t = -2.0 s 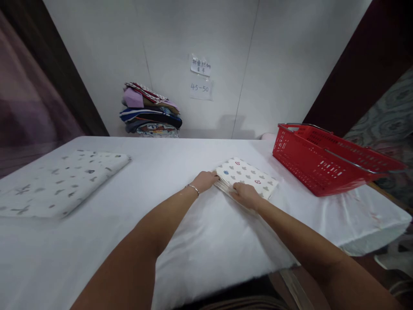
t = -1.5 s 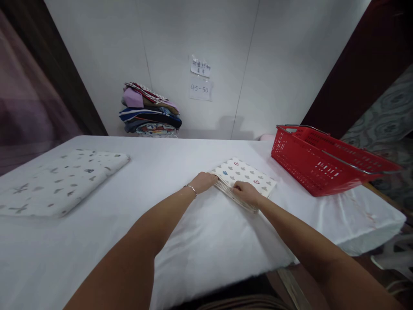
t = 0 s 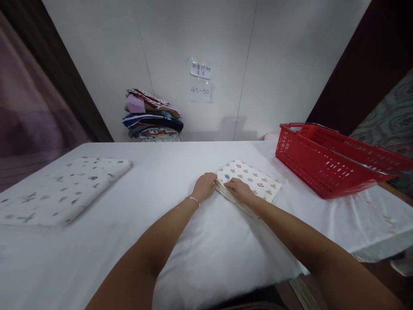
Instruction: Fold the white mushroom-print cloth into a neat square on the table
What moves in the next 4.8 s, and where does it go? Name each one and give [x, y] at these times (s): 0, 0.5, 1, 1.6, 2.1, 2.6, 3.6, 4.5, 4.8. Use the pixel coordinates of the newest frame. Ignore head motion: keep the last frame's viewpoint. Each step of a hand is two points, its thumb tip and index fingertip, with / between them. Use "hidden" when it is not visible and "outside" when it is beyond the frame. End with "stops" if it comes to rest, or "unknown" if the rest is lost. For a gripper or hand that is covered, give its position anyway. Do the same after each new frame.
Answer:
white mushroom-print cloth: [248, 183] [247, 183] [245, 185] [229, 179] stops
left hand: [214, 184]/[217, 179] [213, 182]/[217, 182] [218, 174]/[214, 177] [207, 180]/[204, 179] [207, 183]/[200, 188] unknown
right hand: [227, 187]/[223, 187] [244, 202]/[240, 203] [269, 193]/[266, 187] [256, 168]/[258, 159] [259, 181]/[258, 183] [254, 193]/[257, 183] [248, 195]/[245, 199] unknown

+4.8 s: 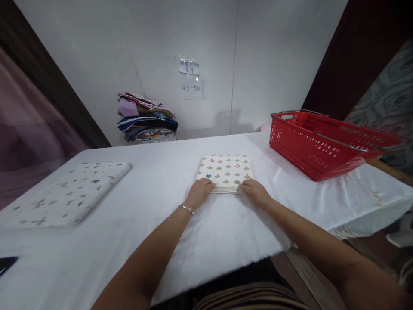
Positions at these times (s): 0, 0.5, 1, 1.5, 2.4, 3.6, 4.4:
left hand: [213, 187]/[215, 186] [213, 184]/[214, 186] [209, 185]/[214, 186] [214, 185]/[214, 189] [211, 188]/[215, 186] [213, 187]/[214, 189] [216, 171]/[213, 166]
right hand: [243, 189]/[238, 189] [245, 187]/[240, 188] [245, 189]/[241, 191] [243, 188]/[241, 191] [244, 189]/[238, 187] [237, 188]/[234, 190] [219, 198]/[216, 182]

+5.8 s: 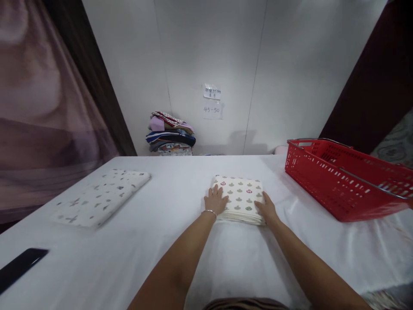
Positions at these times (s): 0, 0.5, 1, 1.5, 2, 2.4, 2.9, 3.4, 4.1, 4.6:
left hand: [227, 197]/[222, 189] [229, 193]/[222, 185] [226, 191]/[219, 182] [212, 198]/[208, 192] [213, 226]/[213, 225] [215, 227]/[215, 224] [215, 226]/[215, 225] [215, 225]/[215, 219] [218, 223]/[216, 220] [218, 222]/[216, 221]
right hand: [256, 200]/[262, 191] [245, 190]/[246, 181] [241, 188]/[243, 181] [259, 197]/[260, 190] [227, 224]/[221, 223] [223, 222]/[218, 222] [220, 222]/[216, 222] [219, 222]/[215, 220] [271, 214]/[270, 207] [269, 213]/[267, 205]

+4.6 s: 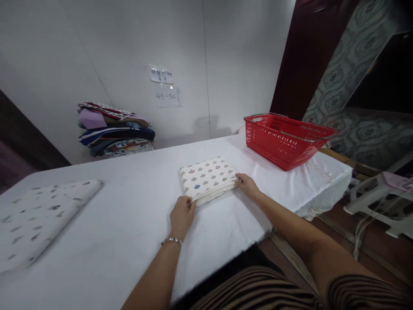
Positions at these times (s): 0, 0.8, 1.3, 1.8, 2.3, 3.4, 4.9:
left hand: [193, 202]/[192, 203] [191, 204]/[191, 205] [191, 205]/[191, 206] [191, 206]/[191, 207] [191, 206]/[192, 206] [196, 206]/[199, 201] [194, 177]/[187, 172]
right hand: [237, 181]/[235, 175] [240, 182]/[238, 180] [241, 183]/[237, 181] [231, 171]/[233, 174] [231, 171]/[234, 175] [187, 187]/[186, 179] [219, 164]/[222, 158]

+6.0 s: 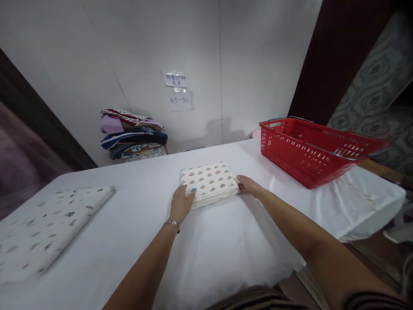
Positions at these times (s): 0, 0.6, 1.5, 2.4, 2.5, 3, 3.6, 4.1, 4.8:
left hand: [193, 191]/[187, 186] [191, 206]/[191, 197] [186, 207]/[190, 201] [202, 197]/[205, 196] [202, 197]/[205, 196] [203, 198]/[205, 199] [202, 200]/[205, 199] [205, 199]/[207, 196] [206, 197]/[208, 199]
right hand: [237, 177]/[235, 178] [238, 191]/[238, 182] [238, 189]/[236, 187] [224, 190]/[221, 192] [224, 190]/[221, 192] [227, 191]/[223, 192] [226, 193]/[222, 194] [219, 194]/[214, 193] [219, 194]/[215, 196]

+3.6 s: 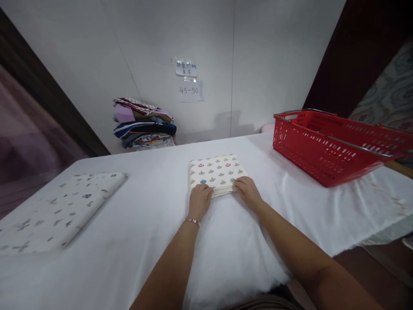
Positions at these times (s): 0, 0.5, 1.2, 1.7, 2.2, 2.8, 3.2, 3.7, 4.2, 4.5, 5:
left hand: [212, 191]/[214, 190] [215, 190]/[216, 187] [215, 188]/[218, 190] [216, 191]/[217, 191] [216, 190]/[216, 192] [214, 190]/[214, 193] [213, 189]/[213, 194] [198, 188]/[200, 182] [204, 192]/[200, 183] [207, 193]/[204, 184] [206, 188]/[205, 187]
right hand: [236, 186]/[232, 186] [229, 186]/[224, 185] [229, 186]/[225, 188] [227, 188]/[224, 189] [228, 188]/[224, 187] [234, 187]/[229, 184] [239, 186]/[235, 181] [239, 175]/[243, 178] [245, 173]/[248, 169] [249, 173]/[251, 167] [241, 181]/[237, 178]

